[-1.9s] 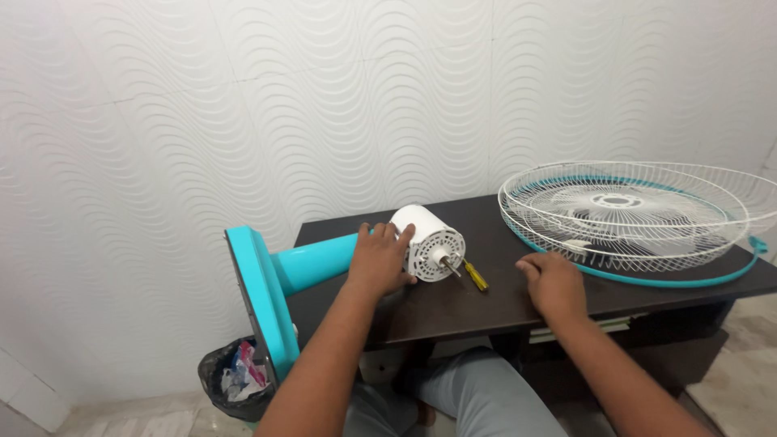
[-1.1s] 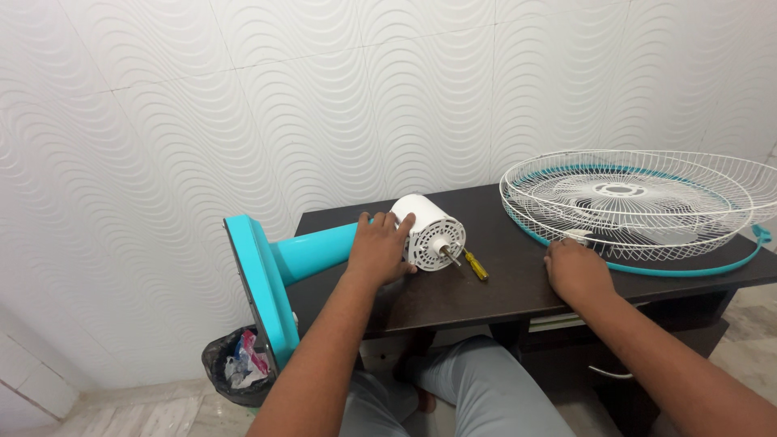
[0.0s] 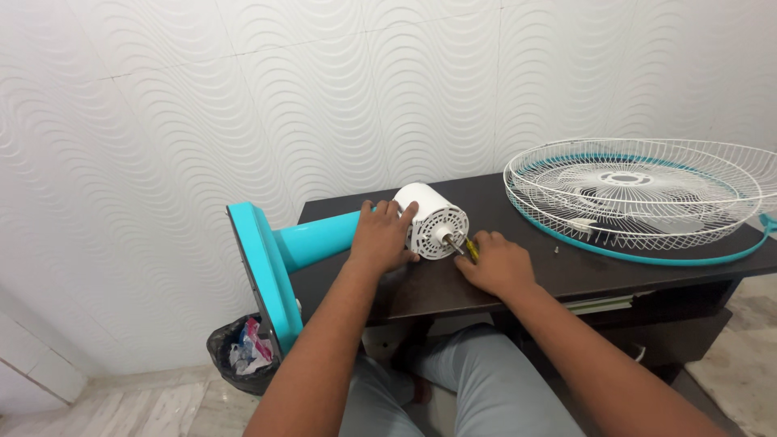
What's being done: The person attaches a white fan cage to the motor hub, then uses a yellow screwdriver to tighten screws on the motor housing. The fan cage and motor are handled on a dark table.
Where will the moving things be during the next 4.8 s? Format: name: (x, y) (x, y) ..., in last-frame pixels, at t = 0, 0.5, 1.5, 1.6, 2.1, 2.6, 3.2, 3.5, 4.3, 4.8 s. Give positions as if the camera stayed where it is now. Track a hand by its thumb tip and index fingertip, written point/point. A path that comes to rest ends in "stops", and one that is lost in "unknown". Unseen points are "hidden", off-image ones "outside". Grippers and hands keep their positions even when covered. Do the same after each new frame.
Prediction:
yellow-handled screwdriver: (470, 248) (474, 227) (472, 246) (473, 248) (469, 243) (464, 238) (465, 242) stops
right hand: (461, 258)/(480, 245) (481, 232)/(485, 226) (475, 239)/(462, 237) (474, 240)/(463, 239) (476, 237)/(461, 239) (457, 243)/(458, 234) (455, 239)/(469, 242) stops

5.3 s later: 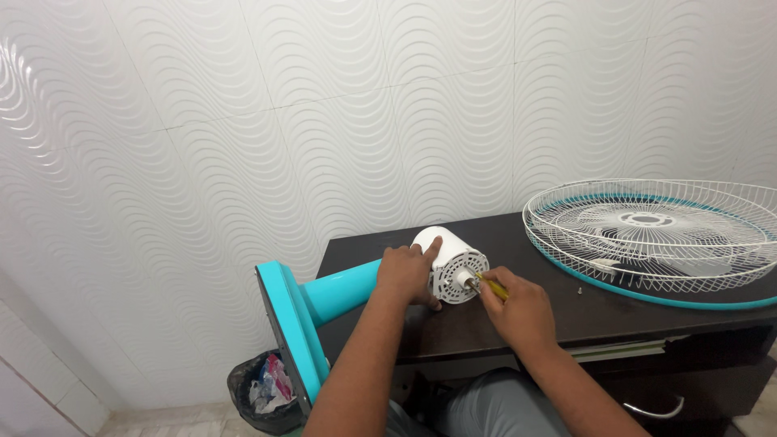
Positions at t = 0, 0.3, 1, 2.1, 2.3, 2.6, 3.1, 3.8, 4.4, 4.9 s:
left hand: (436, 314)/(437, 237) (436, 315)/(435, 237) (460, 290)/(434, 239) (453, 301)/(434, 237) stops

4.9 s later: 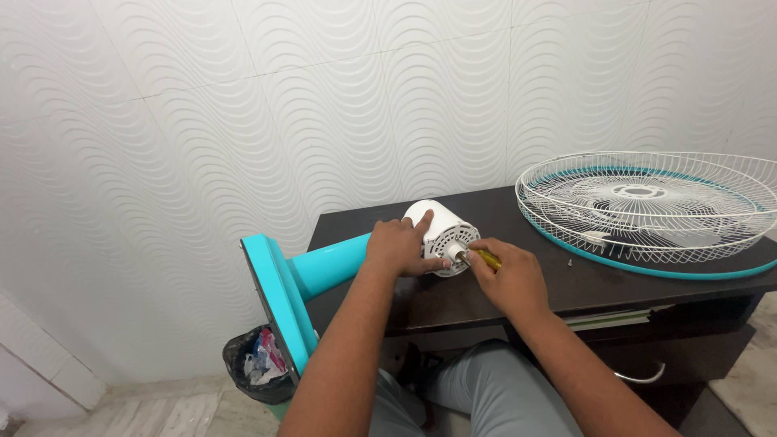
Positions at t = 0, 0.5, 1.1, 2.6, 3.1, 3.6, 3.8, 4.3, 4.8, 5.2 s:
right hand: (471, 253)/(473, 245) (474, 249)/(481, 247) (475, 245)/(483, 247) (491, 266)/(492, 255) (459, 240)/(467, 243) stops

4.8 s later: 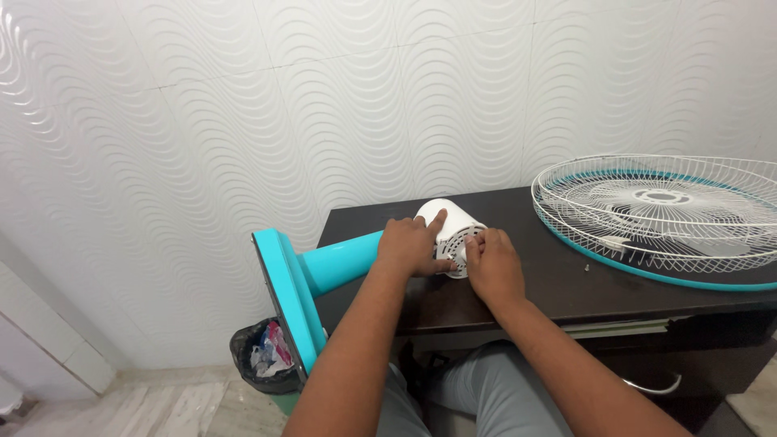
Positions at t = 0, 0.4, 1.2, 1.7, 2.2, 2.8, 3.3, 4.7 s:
small metal screw: hidden hidden (471, 245) hidden hidden (593, 279) stops
left hand: (455, 273)/(441, 209) (454, 275)/(440, 210) (454, 273)/(440, 211) (454, 274)/(442, 210) (452, 275)/(439, 212) (451, 276)/(439, 213) (452, 276)/(439, 212) (442, 293)/(440, 210)
right hand: (468, 240)/(477, 246) (467, 243)/(476, 245) (468, 244)/(472, 240) (525, 258)/(524, 251) (600, 275)/(604, 280) (599, 283)/(602, 285) (593, 292)/(592, 281) (595, 303)/(599, 304)

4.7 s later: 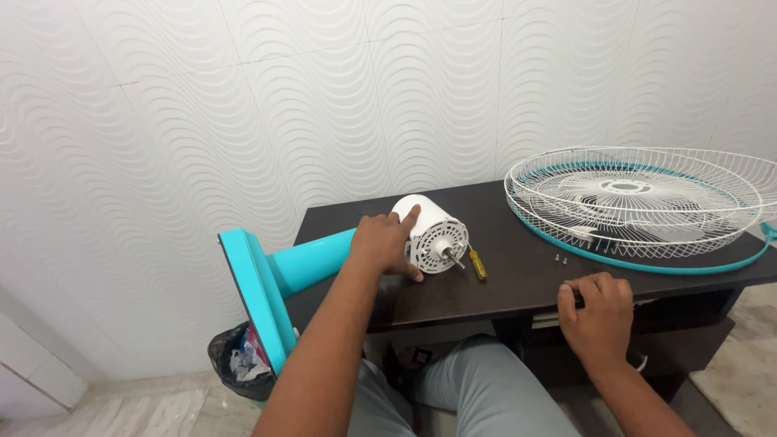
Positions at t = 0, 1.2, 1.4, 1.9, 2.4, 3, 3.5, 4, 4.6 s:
yellow-handled screwdriver: (476, 261) (471, 266) (491, 249) (453, 265) stops
right hand: (564, 288)/(568, 289) (486, 267)/(497, 270) (518, 259)/(513, 268) (474, 275)/(465, 264) (465, 274)/(458, 266) stops

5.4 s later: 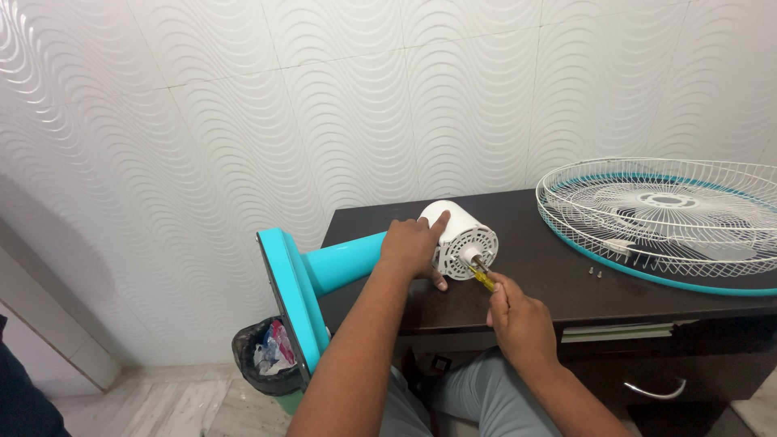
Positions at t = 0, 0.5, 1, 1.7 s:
right hand: (496, 286)/(488, 276) (484, 278)/(486, 275) (480, 284)/(480, 267) (478, 281)/(478, 266)

